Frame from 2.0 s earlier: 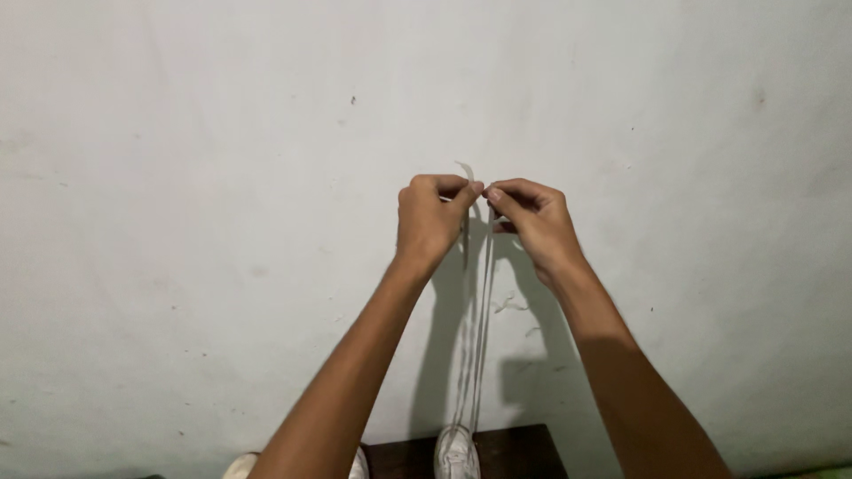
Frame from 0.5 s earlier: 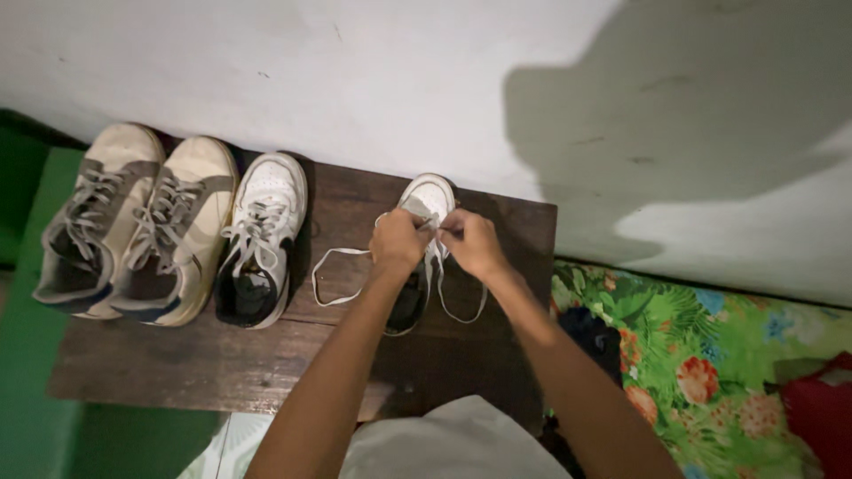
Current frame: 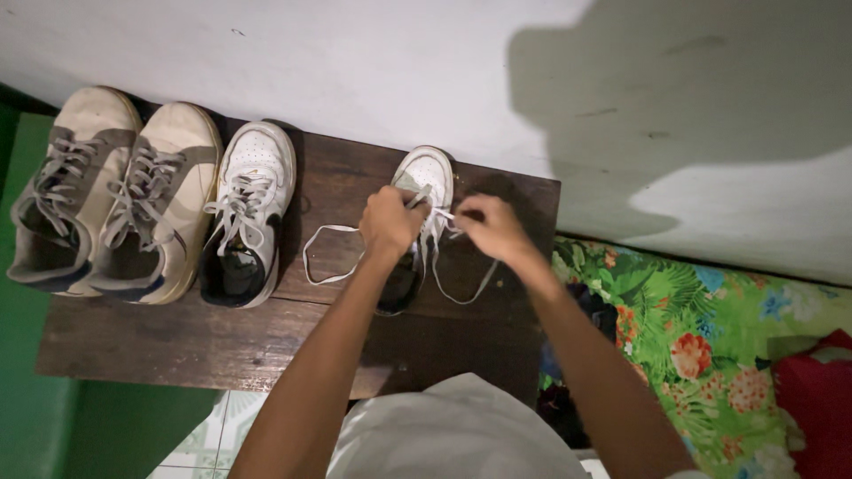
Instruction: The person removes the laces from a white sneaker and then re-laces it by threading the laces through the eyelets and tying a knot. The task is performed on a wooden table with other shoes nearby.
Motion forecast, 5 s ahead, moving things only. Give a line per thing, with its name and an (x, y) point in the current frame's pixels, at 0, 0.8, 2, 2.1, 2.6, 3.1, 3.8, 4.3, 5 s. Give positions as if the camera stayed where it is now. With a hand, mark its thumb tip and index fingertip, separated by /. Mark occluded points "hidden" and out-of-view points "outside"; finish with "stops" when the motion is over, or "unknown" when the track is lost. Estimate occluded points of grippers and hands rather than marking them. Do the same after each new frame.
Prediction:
white shoelace: (437, 224) (432, 198) hidden hidden (430, 221) (450, 226) (440, 197) stops
left hand: (428, 207)/(419, 199) outside/(364, 12) unknown
right hand: (458, 222)/(458, 221) (698, 117)/(672, 119) unknown

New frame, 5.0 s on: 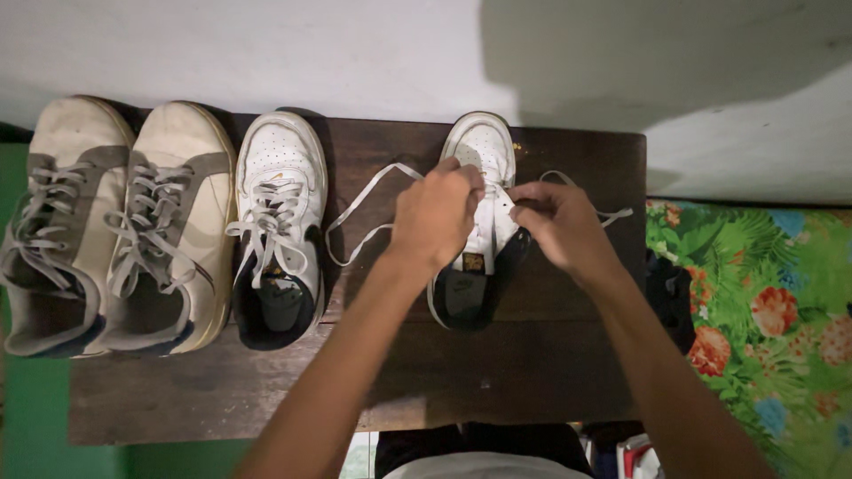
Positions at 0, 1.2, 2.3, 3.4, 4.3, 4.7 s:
white shoelace: (490, 190) (490, 192) (495, 196) (494, 190) (504, 202) (491, 199)
left hand: (473, 198)/(477, 195) (477, 198)/(469, 192) (485, 185)/(481, 186) (475, 204)/(477, 186) (461, 218)/(437, 213) (455, 214)/(440, 204)
right hand: (514, 214)/(509, 202) (513, 216)/(508, 201) (517, 199)/(506, 195) (506, 203)/(508, 180) (578, 246)/(591, 219) (497, 209)/(497, 198)

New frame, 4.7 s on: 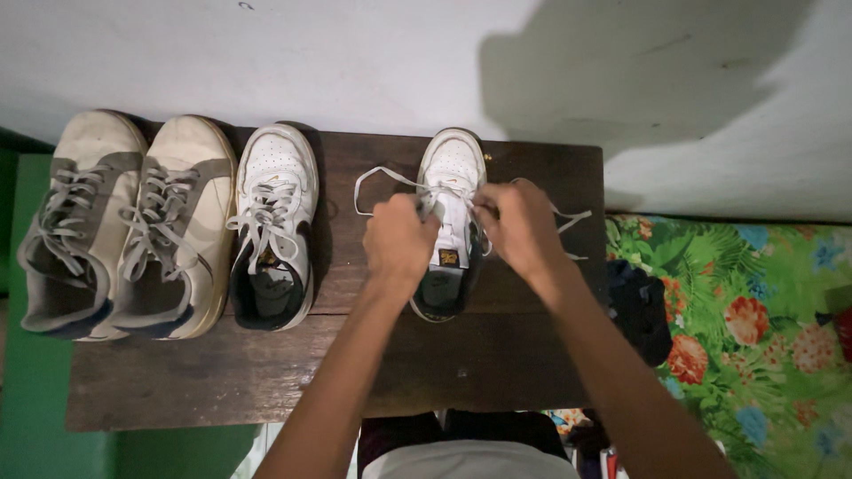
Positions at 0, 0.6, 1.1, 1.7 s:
white shoelace: (469, 201) (499, 219) (476, 202) (493, 223)
left hand: (436, 214)/(423, 206) (427, 211)/(412, 218) (442, 213)/(421, 224) (434, 224)/(420, 229)
right hand: (474, 210)/(474, 201) (589, 276)/(584, 273) (484, 214)/(487, 208) (520, 258)/(522, 261)

